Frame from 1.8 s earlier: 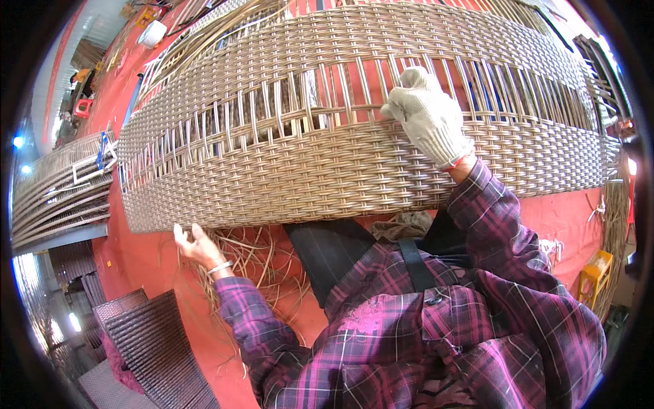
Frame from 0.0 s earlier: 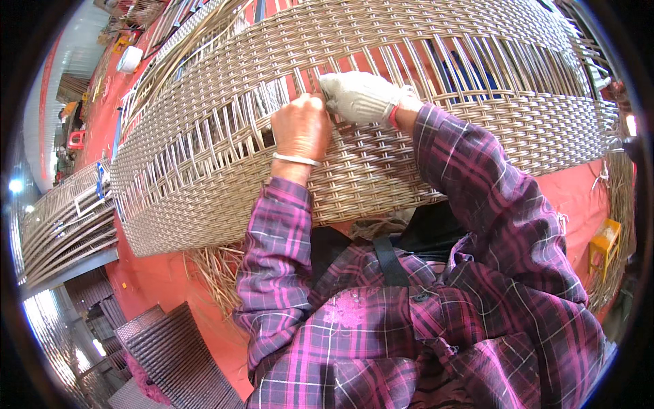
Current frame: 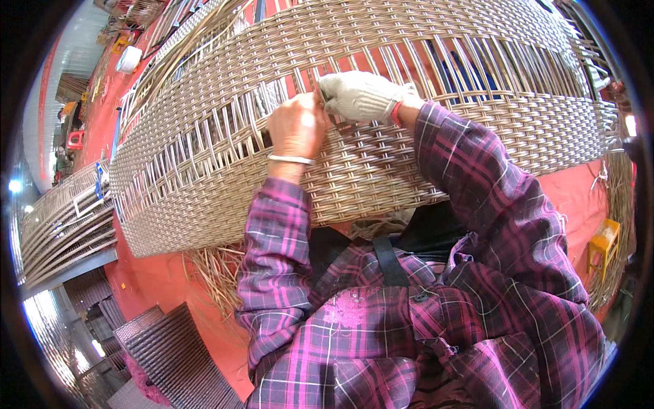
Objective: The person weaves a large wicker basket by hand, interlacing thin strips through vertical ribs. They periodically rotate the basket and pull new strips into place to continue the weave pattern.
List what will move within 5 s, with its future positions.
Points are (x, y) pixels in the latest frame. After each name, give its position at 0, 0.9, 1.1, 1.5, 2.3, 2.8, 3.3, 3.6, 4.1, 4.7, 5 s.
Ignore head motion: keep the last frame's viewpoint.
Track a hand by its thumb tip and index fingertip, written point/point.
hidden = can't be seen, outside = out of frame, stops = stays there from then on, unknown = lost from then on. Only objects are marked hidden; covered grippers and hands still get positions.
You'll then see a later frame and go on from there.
thin brown wicker strip: (320, 95) (392, 83) (346, 89) (349, 105) (409, 76) (376, 89) (407, 75) (430, 71) (403, 77) (416, 76) (432, 67)
left hand: (318, 103)/(314, 107) (376, 89)/(377, 80) (331, 99)/(327, 103) (345, 110)/(339, 111) (401, 78)/(401, 73) (374, 87)/(368, 92) (389, 81)/(386, 79) (400, 70)/(400, 65) (396, 83)/(390, 84) (411, 76)/(405, 74) (413, 83)/(408, 77)
right hand: (328, 103)/(327, 98) (407, 80)/(403, 84) (364, 85)/(366, 90) (358, 97)/(362, 96) (417, 71)/(415, 76) (387, 82)/(390, 79) (426, 67)/(426, 73) (470, 65)/(469, 70) (415, 76)/(409, 62) (429, 71)/(424, 68) (451, 60)/(443, 56)

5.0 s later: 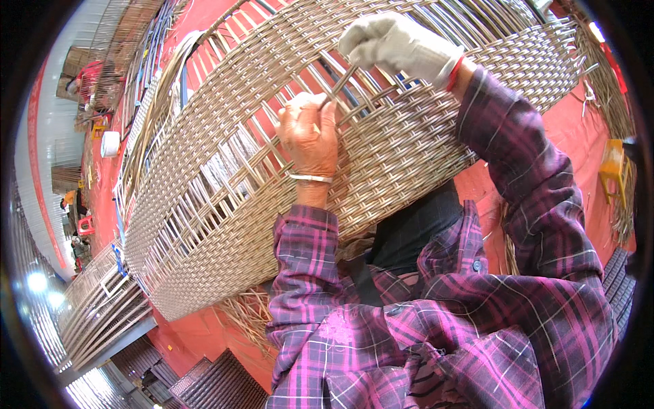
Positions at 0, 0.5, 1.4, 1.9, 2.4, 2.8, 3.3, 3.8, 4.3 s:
thin brown wicker strip: (340, 83) (383, 52) (351, 81) (402, 51) (376, 82) (329, 103) (333, 100) (350, 87) (427, 60)
left hand: (331, 106)/(324, 102) (363, 72)/(361, 63) (344, 86)/(339, 88) (386, 56)/(383, 47) (368, 96)/(366, 97) (321, 116)/(317, 121) (328, 118)/(320, 123) (340, 102)/(337, 94) (406, 73)/(409, 60)
right hand: (351, 69)/(344, 68) (410, 22)/(400, 18) (365, 79)/(365, 79) (415, 44)/(412, 45) (387, 78)/(381, 70) (350, 101)/(352, 93) (348, 97)/(346, 83) (364, 78)/(366, 82) (442, 54)/(442, 55)

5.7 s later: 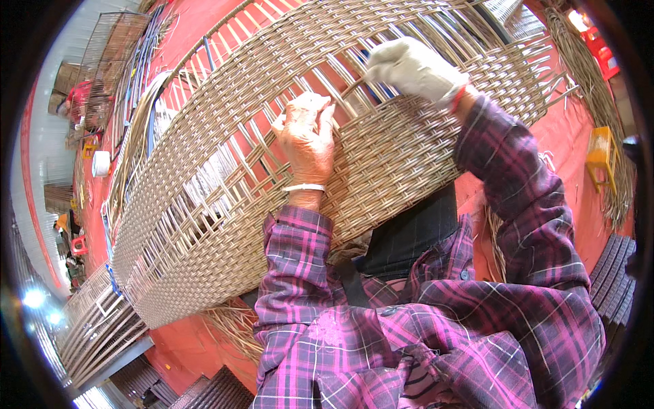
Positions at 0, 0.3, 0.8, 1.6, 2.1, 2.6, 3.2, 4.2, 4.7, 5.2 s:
thin brown wicker strip: (349, 89) (383, 66) (347, 82) (364, 86) (415, 57) (399, 48) (385, 67) (409, 60) (430, 45) (495, 35)
left hand: (330, 108)/(327, 102) (372, 78)/(371, 70) (345, 102)/(344, 101) (362, 96)/(357, 86) (369, 90)/(370, 75) (393, 58)/(394, 53) (380, 69)/(377, 69) (406, 61)/(398, 64) (416, 65)/(410, 52) (478, 39)/(476, 26)
right hand: (373, 72)/(373, 74) (393, 61)/(394, 64) (373, 89)/(361, 74) (376, 79)/(380, 82) (463, 25)/(460, 25) (417, 50)/(408, 44) (395, 72)/(391, 67) (417, 65)/(413, 49) (451, 37)/(446, 38) (521, 8)/(512, 7)

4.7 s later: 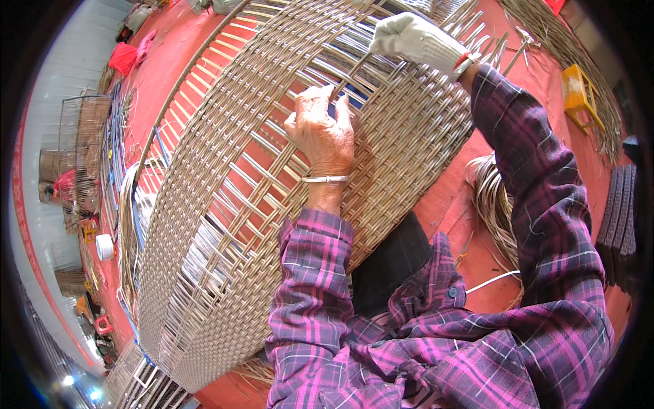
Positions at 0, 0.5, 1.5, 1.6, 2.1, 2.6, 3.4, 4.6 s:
thin brown wicker strip: (353, 72) (410, 36) (363, 64) (366, 61) (404, 28) (365, 41) (393, 36) (402, 21)
left hand: (345, 100)/(334, 88) (393, 50)/(388, 35) (360, 66)/(354, 75) (361, 67)/(356, 71) (390, 39)/(391, 30) (361, 53)/(358, 60) (389, 61)/(382, 46) (398, 32)/(398, 33)
right hand: (372, 53)/(368, 55) outside (373, 67)/(369, 63) (377, 57)/(371, 57) outside/(420, 1) (392, 46)/(382, 34) (403, 13)/(411, 18) (412, 20)/(410, 19)

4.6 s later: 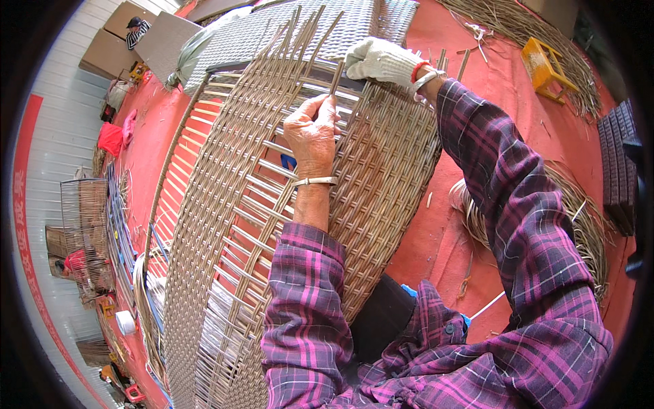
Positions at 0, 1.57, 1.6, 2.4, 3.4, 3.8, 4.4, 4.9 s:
thin brown wicker strip: (336, 80) (313, 143) (313, 146) (315, 143) (292, 186) (267, 230) (266, 225) (273, 208)
left hand: (333, 97)/(334, 97) (305, 228)/(290, 207) (305, 228)/(291, 207) (309, 200)/(297, 191) (302, 276)/(278, 259) (281, 280)/(256, 271) (273, 275)/(264, 277) (264, 266)/(258, 271)
right hand: (347, 74)/(346, 71) (352, 55)/(352, 60) (353, 54)/(355, 59) (370, 52)/(370, 54) (346, 81)/(335, 61) (296, 212)/(299, 206) (296, 216)/(302, 206) (308, 174)/(314, 147)

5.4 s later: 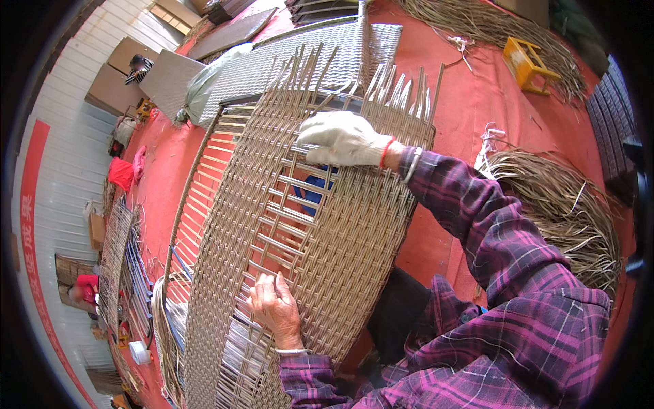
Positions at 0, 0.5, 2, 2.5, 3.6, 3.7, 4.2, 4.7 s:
thin brown wicker strip: (283, 204) (289, 186) (289, 198) (294, 185) (280, 204) (280, 203) (276, 216) (276, 216)
left hand: (279, 276)/(274, 279) (284, 282)/(284, 287) (289, 284)/(287, 287) (291, 286)/(289, 289) (265, 266)/(266, 275) (273, 270)/(274, 279) (285, 276)/(285, 285) (303, 298)/(287, 284)
right hand: (312, 153)/(306, 136) (355, 88)/(343, 86) (340, 77)/(330, 74) (343, 72)/(342, 70) (319, 145)/(323, 144) (314, 143)/(319, 142) (342, 156)/(339, 150) (298, 232)/(288, 229)

